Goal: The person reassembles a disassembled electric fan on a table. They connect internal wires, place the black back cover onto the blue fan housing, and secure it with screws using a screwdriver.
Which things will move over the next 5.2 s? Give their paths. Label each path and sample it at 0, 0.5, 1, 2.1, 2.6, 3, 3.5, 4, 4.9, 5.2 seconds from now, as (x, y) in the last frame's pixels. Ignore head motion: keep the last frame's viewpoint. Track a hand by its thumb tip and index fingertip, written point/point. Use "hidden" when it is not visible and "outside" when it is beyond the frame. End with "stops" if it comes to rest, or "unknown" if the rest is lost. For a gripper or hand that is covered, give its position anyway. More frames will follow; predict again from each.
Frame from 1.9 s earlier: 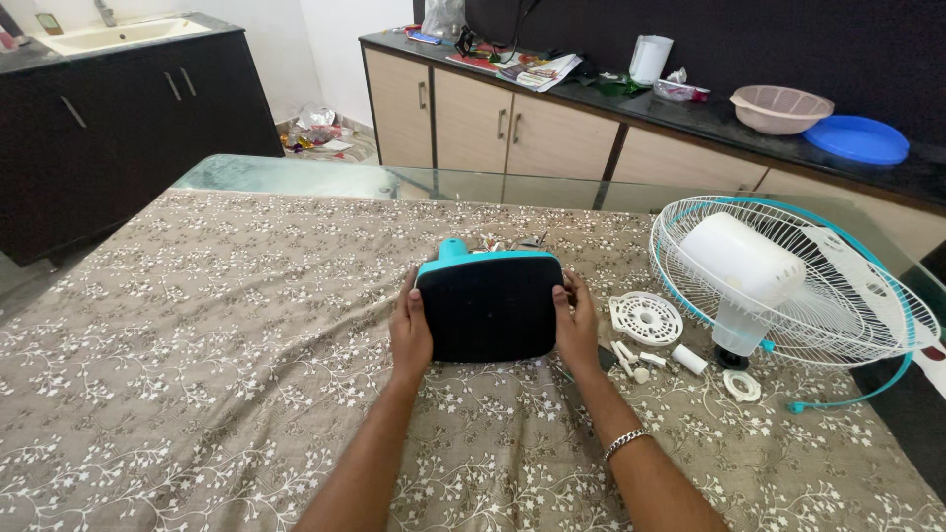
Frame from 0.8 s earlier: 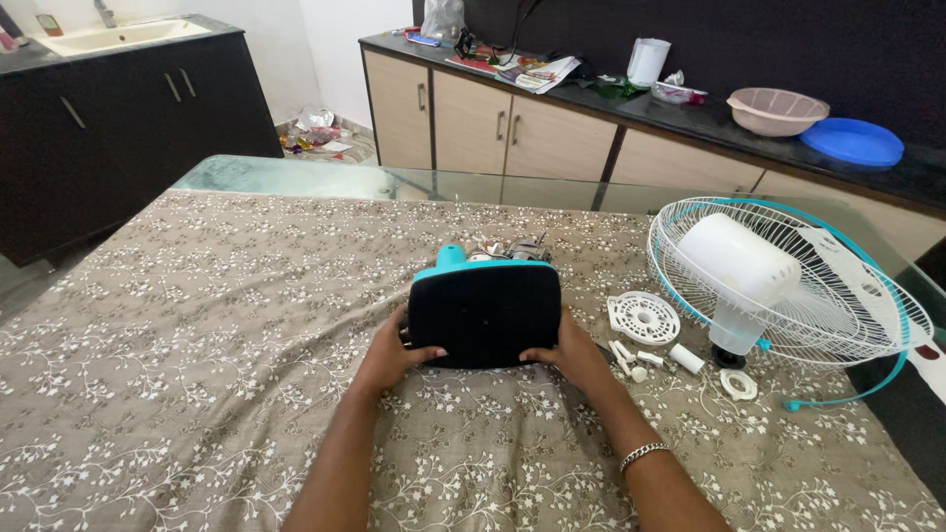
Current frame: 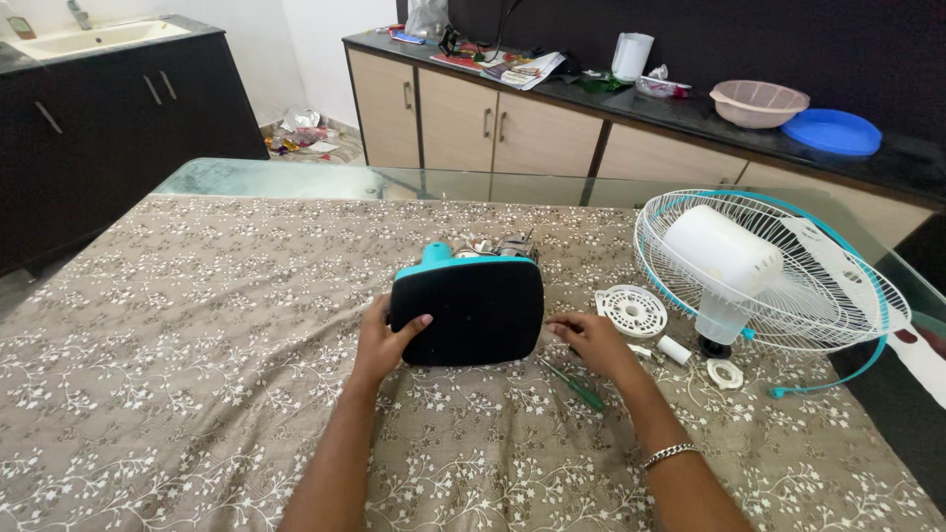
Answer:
green-handled screwdriver: (578, 387) (578, 387) (578, 387) (578, 387) (578, 387) (578, 387) (607, 370) (591, 300) (553, 316) (545, 301)
left hand: (429, 318)/(414, 296) (428, 332)/(409, 293) (470, 301)/(447, 250) (527, 298)/(532, 266) (528, 297)/(535, 275) (538, 293)/(533, 280) (538, 300)/(536, 279) (532, 296)/(534, 271) (530, 291)/(526, 278) (531, 289)/(529, 280)
right hand: (554, 332)/(551, 325) (591, 371)/(588, 363) (592, 367)/(591, 362) (539, 290)/(537, 286) (531, 287)/(541, 293) (552, 340)/(576, 339) (587, 372)/(592, 365) (575, 305)/(589, 292) (536, 319)/(555, 305) (541, 312)/(552, 299)

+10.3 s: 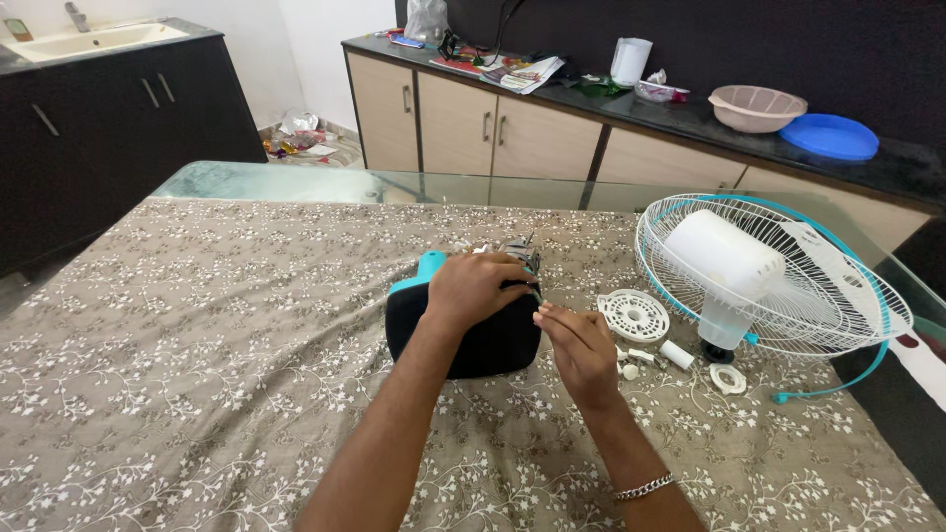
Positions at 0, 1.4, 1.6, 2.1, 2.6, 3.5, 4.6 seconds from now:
blue fan base housing with black cover: (463, 325) (462, 326) (461, 324) (463, 324) (463, 323) (465, 322) (461, 279)
green-handled screwdriver: (542, 303) (584, 367) (582, 360) (591, 354) (592, 359) (583, 345) (556, 327)
small silver screw: hidden hidden (526, 286) (528, 286) (529, 285) (533, 286) (530, 235)
left hand: (528, 291)/(529, 280) (528, 282)/(524, 270) (475, 276)/(469, 266) (432, 351)/(401, 309) (432, 356)/(411, 323) (429, 338)/(414, 313) (481, 311)/(469, 296)
right hand: (544, 326)/(539, 315) (578, 385)/(576, 374) (575, 380)/(577, 366) (582, 369)/(585, 362) (591, 387)/(590, 377) (570, 349)/(569, 351) (533, 315)/(533, 309)

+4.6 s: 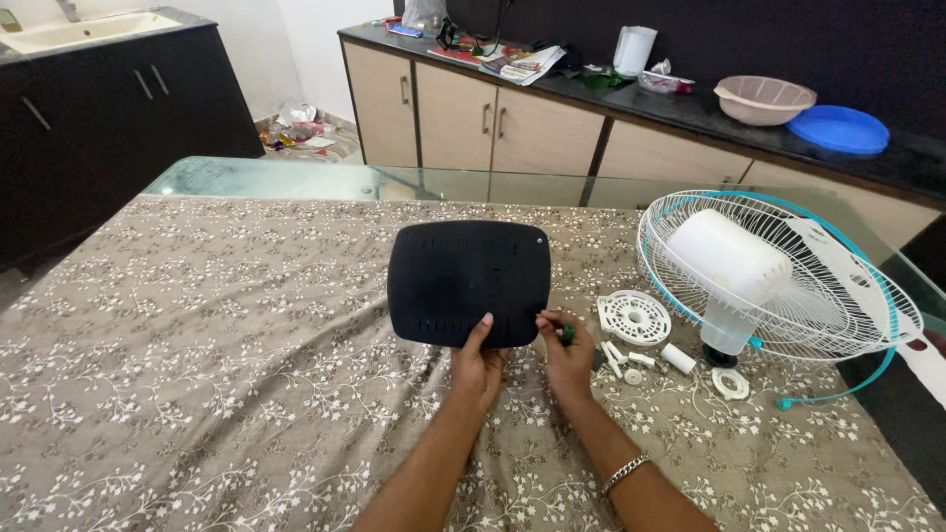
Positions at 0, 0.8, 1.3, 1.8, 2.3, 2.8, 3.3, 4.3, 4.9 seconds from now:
green-handled screwdriver: (566, 334) (564, 344) (561, 345) (561, 343) (565, 345) (566, 344) (564, 344) (580, 333) (593, 333)
small silver screw: (540, 239) (528, 226) (532, 227) (539, 230) (536, 229) (534, 227) (533, 229) (526, 227) (511, 222)
left hand: (489, 317)/(477, 301) (499, 317)/(499, 303) (505, 324)/(498, 304) (510, 325)/(503, 306) (509, 324)/(507, 306) (508, 323)/(505, 306) (507, 324)/(503, 306) (503, 325)/(495, 306) (513, 325)/(497, 305)
right hand: (542, 322)/(542, 315) (542, 331)/(536, 327) (542, 330)/(540, 323) (542, 329)/(543, 321) (543, 330)/(543, 313) (537, 333)/(547, 321) (538, 335)/(543, 317) (611, 318)/(589, 318) (578, 333)/(583, 322)

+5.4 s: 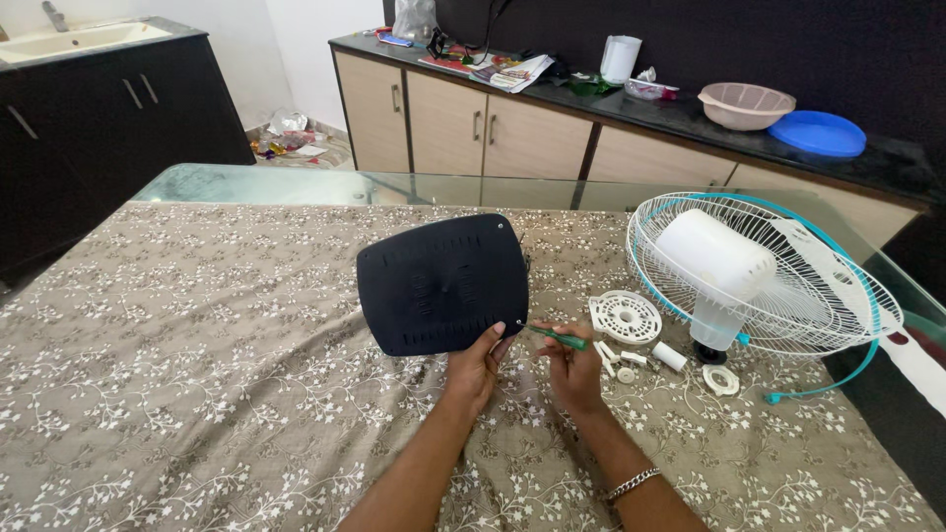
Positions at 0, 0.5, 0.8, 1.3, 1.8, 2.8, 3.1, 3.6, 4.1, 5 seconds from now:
green-handled screwdriver: (562, 338) (555, 339) (535, 336) (539, 335) (535, 331) (540, 344) (534, 335) (544, 338) (534, 336) (547, 339)
right hand: (551, 339)/(558, 329) (541, 343)/(551, 330) (532, 347)/(541, 332) (542, 348)/(544, 331) (534, 344)/(533, 333) (536, 353)/(539, 331) (536, 350)/(536, 335) (545, 356)/(535, 341) (532, 353)/(533, 334) (540, 346)/(553, 327)

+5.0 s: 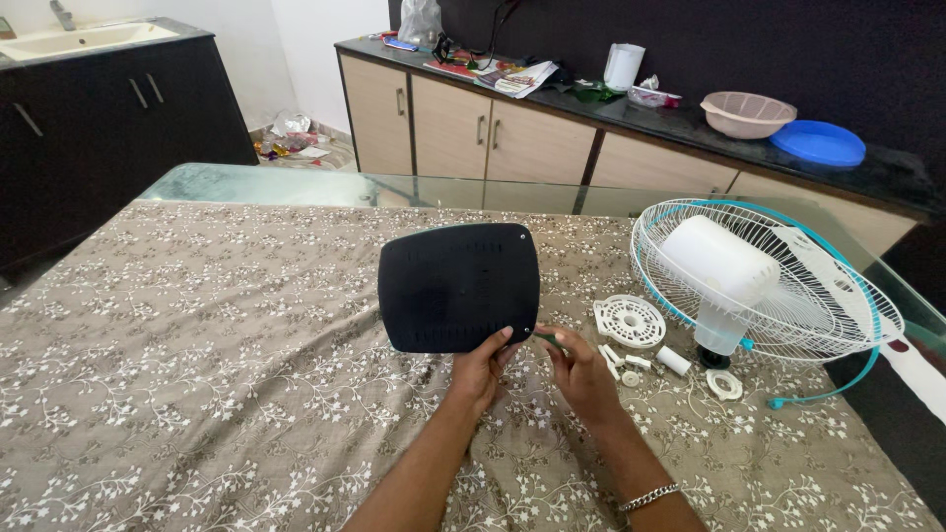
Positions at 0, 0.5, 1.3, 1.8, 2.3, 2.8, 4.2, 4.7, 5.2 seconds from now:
small silver screw: (522, 236) (522, 235) (523, 236) (525, 238) (532, 242) (544, 253) stops
right hand: (545, 349)/(559, 330) (548, 349)/(553, 336) (542, 348)/(560, 335) (545, 345)/(547, 332) (560, 348)/(554, 336) (551, 364)/(562, 371) (541, 346)/(537, 353) (544, 353)/(548, 354) (544, 340)/(537, 349)

